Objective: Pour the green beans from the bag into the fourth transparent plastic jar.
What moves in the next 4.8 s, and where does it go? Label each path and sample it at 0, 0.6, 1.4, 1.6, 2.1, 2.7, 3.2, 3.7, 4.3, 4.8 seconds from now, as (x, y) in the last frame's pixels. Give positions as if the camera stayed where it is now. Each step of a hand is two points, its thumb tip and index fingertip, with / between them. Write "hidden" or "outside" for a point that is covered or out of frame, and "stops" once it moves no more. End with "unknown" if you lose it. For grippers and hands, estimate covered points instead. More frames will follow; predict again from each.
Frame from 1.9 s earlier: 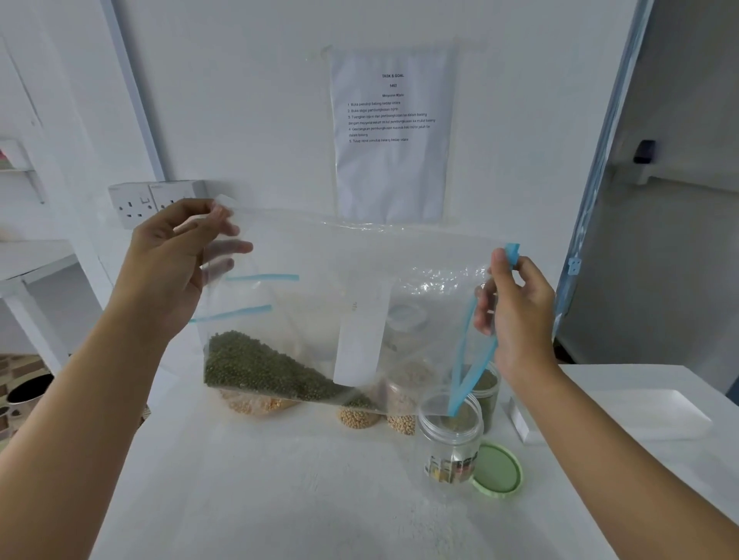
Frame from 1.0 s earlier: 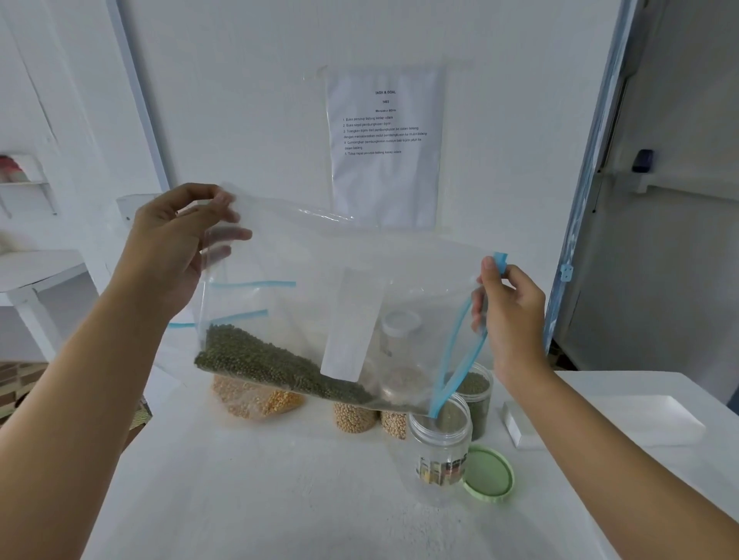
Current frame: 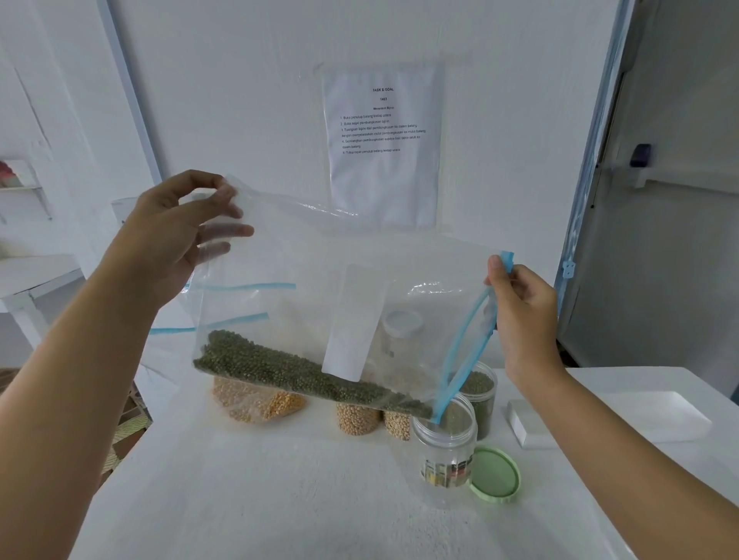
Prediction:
clear zip bag with blue seal: (343, 309) (351, 302) (353, 300) (354, 298) (356, 297) (357, 294) (356, 292) (358, 291) stops
left hand: (234, 185)/(230, 189) (257, 172)/(256, 175) (262, 168)/(263, 168) (266, 163)/(266, 166) (271, 162)/(270, 162) (272, 157)/(272, 158) (272, 152)/(271, 154) (275, 148)/(275, 151) (278, 147)/(279, 149) (283, 144)/(284, 147)
right hand: (495, 255)/(487, 291) (506, 260)/(494, 296) (509, 262)/(498, 295) (511, 263)/(500, 294) (515, 263)/(503, 297) (516, 262)/(504, 298) (514, 262)/(504, 299) (516, 263)/(504, 295) (520, 263)/(507, 294) (522, 263)/(509, 294)

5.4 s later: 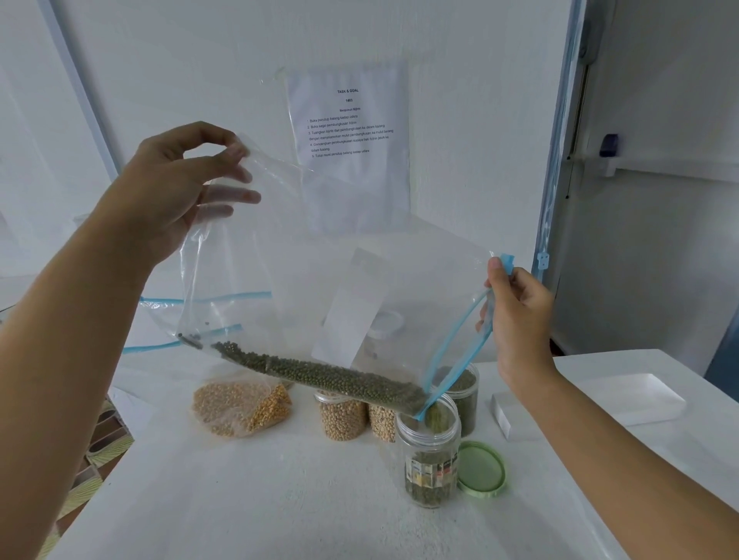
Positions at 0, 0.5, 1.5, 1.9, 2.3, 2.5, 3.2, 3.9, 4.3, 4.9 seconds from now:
clear zip bag with blue seal: (336, 294) (339, 294) (339, 296) (336, 296) (337, 294) (336, 293) (342, 292) (345, 290) (353, 292) (363, 304)
left hand: (243, 149)/(245, 151) (245, 145)/(247, 147) (252, 151)/(251, 156) (254, 151)/(254, 153) (255, 149)/(256, 151) (255, 147)/(256, 152) (258, 147)/(258, 152) (277, 138)/(275, 143) (282, 141)/(280, 156) (311, 162)/(311, 175)
right hand: (496, 258)/(487, 292) (499, 258)/(488, 292) (487, 265)/(487, 295) (482, 269)/(484, 299) (486, 269)/(488, 298) (486, 267)/(488, 297) (493, 267)/(491, 295) (491, 272)/(492, 301) (500, 278)/(498, 305) (493, 283)/(492, 309)

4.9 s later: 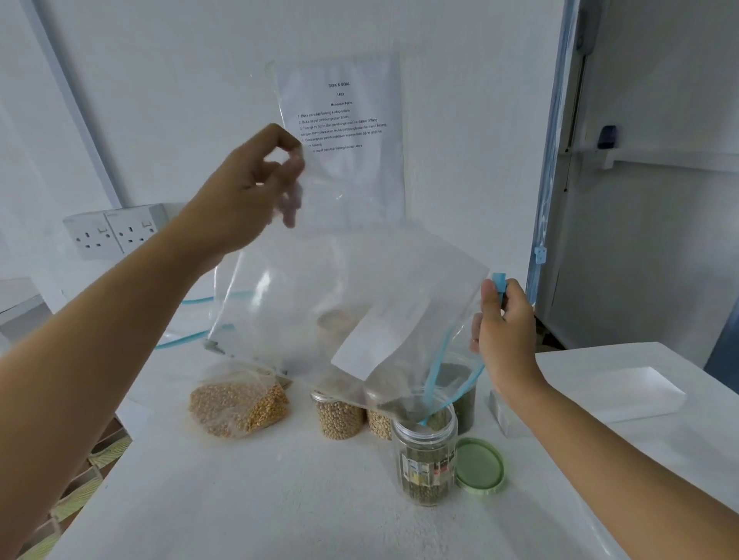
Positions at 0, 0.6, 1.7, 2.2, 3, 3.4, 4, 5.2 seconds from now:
clear zip bag with blue seal: (356, 303) (351, 302) (349, 301) (348, 303) (353, 305) (362, 300) (380, 294) (367, 293)
left hand: (298, 157)/(298, 171) (303, 151)/(301, 163) (302, 145)/(299, 157) (283, 163)/(283, 171) (301, 259)/(291, 211) (265, 246)/(281, 252) (295, 224)/(301, 229) (264, 240)/(251, 241)
right hand: (488, 278)/(487, 305) (487, 281)/(485, 308) (482, 285)/(479, 308) (486, 288)/(485, 314) (492, 292)/(488, 317) (492, 295)/(486, 319) (512, 298)/(504, 319) (507, 287)/(487, 305)

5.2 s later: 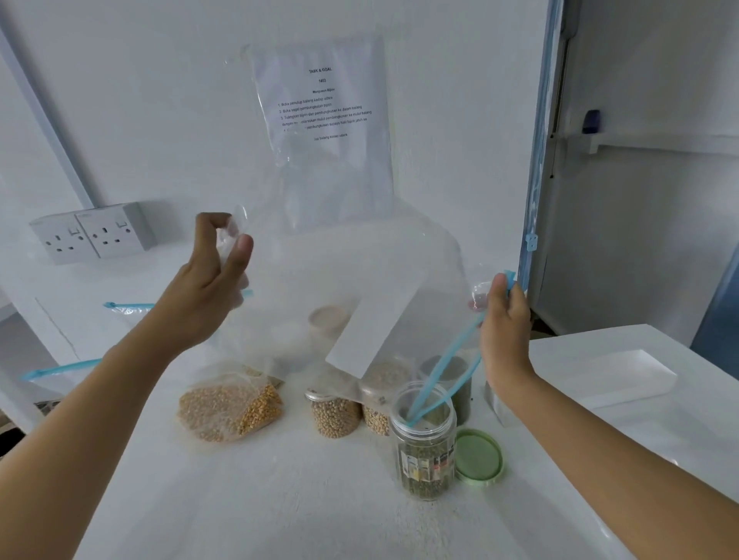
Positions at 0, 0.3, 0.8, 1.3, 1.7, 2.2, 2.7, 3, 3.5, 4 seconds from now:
clear zip bag with blue seal: (358, 289) (360, 290) (362, 290) (353, 288) (362, 286) (360, 290) (369, 279) (355, 286) (360, 285) (334, 312)
left hand: (246, 236)/(233, 238) (269, 227)/(257, 223) (275, 230)/(259, 226) (250, 237)/(234, 243) (266, 229)/(251, 233) (277, 230)/(260, 226) (283, 212)/(269, 212) (277, 218)/(262, 218) (253, 230)/(244, 235) (217, 313)/(220, 328)
right hand: (502, 276)/(481, 295) (493, 276)/(482, 301) (486, 277)/(472, 300) (449, 347)/(450, 352) (459, 332)/(457, 344) (458, 338)/(454, 349) (454, 341)/(451, 349) (456, 341)/(453, 350) (463, 327)/(457, 335) (447, 285)/(441, 299)

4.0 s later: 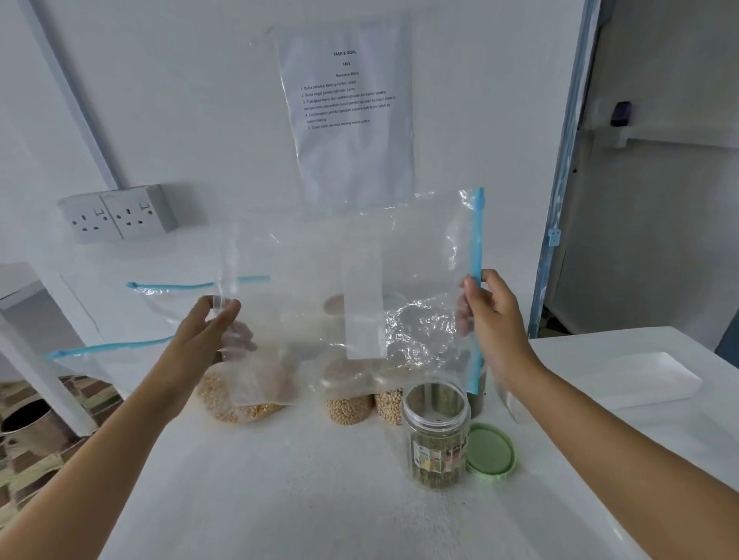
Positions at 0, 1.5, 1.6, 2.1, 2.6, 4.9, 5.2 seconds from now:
clear zip bag with blue seal: (352, 300) (497, 402) (498, 403) (511, 396) (545, 384) (567, 355) (562, 359)
left hand: (238, 296)/(240, 311) (474, 248)/(471, 269) (473, 249)/(470, 267) (453, 252)/(452, 270) (490, 253)/(491, 268) (510, 280)/(528, 250) (521, 286)/(521, 253)
right hand: (468, 277)/(461, 291) (555, 280)/(563, 298) (564, 312)/(578, 323) (591, 284)/(583, 287) (644, 289)/(627, 292) (662, 431)/(652, 427) (697, 517)/(631, 460)

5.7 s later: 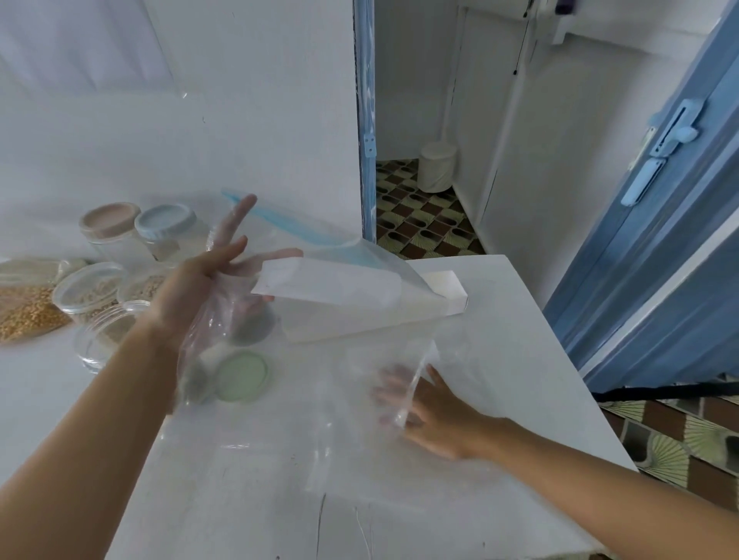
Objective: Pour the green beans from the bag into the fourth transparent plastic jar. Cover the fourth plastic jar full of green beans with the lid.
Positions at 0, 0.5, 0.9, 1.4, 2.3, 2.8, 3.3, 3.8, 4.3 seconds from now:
clear zip bag with blue seal: (309, 329) (406, 374) (413, 413) (413, 407) (410, 402) stops
long white tray: (372, 307) (372, 307) (372, 307) (372, 307) (381, 275) (378, 315) (387, 321) stops
left hand: (252, 240)/(262, 197) (334, 321)/(328, 282) (311, 360)/(318, 320) (311, 330)/(331, 297) (303, 305)/(323, 294) (303, 349)/(323, 335) (401, 395)/(398, 367) (410, 456)/(404, 392) (375, 422)/(379, 401)
right hand: (380, 416)/(370, 387) (464, 275)/(432, 294) (463, 358)/(458, 333) (469, 342)/(462, 327) (439, 306)/(447, 305) (468, 322)/(484, 301) (411, 393)/(412, 367) (406, 431)/(404, 375) (428, 410)/(430, 389)

